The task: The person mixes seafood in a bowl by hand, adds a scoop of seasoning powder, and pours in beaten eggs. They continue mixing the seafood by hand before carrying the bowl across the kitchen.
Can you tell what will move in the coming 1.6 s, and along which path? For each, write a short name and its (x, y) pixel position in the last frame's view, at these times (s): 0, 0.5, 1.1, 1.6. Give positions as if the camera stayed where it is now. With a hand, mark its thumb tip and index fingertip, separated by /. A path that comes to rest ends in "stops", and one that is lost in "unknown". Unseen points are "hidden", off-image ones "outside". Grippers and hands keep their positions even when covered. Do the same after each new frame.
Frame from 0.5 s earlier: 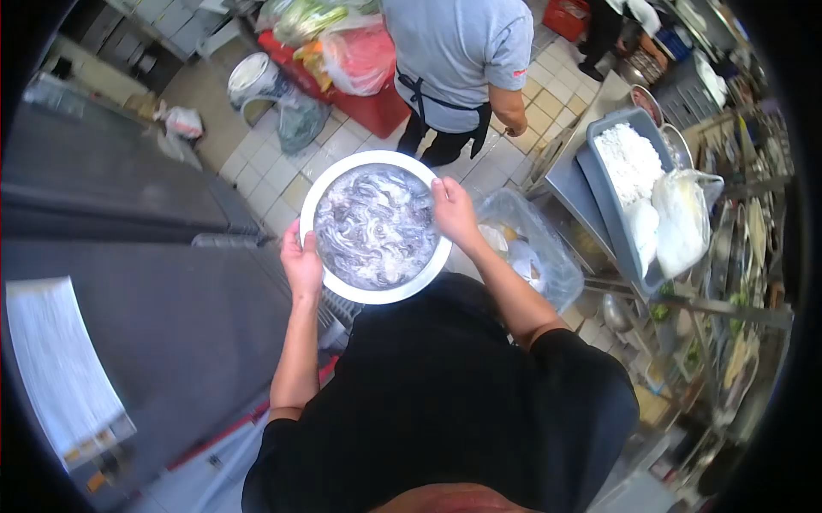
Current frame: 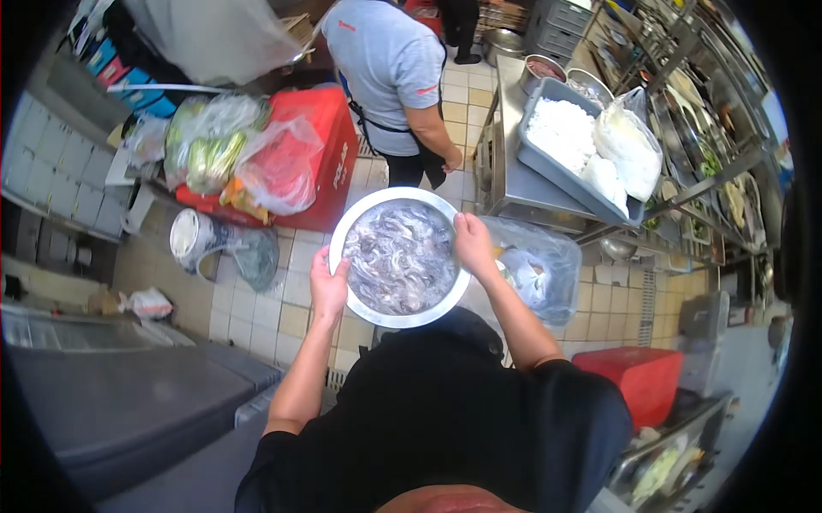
metal bowl of seafood: (401, 258) (400, 253) (415, 263) (437, 281)
left hand: (348, 259)/(337, 247) (346, 242)/(340, 232) (375, 224)/(375, 210) (433, 220)/(450, 202)
right hand: (458, 215)/(456, 229) (464, 230)/(463, 243) (489, 279)/(475, 287) (487, 333)/(475, 325)

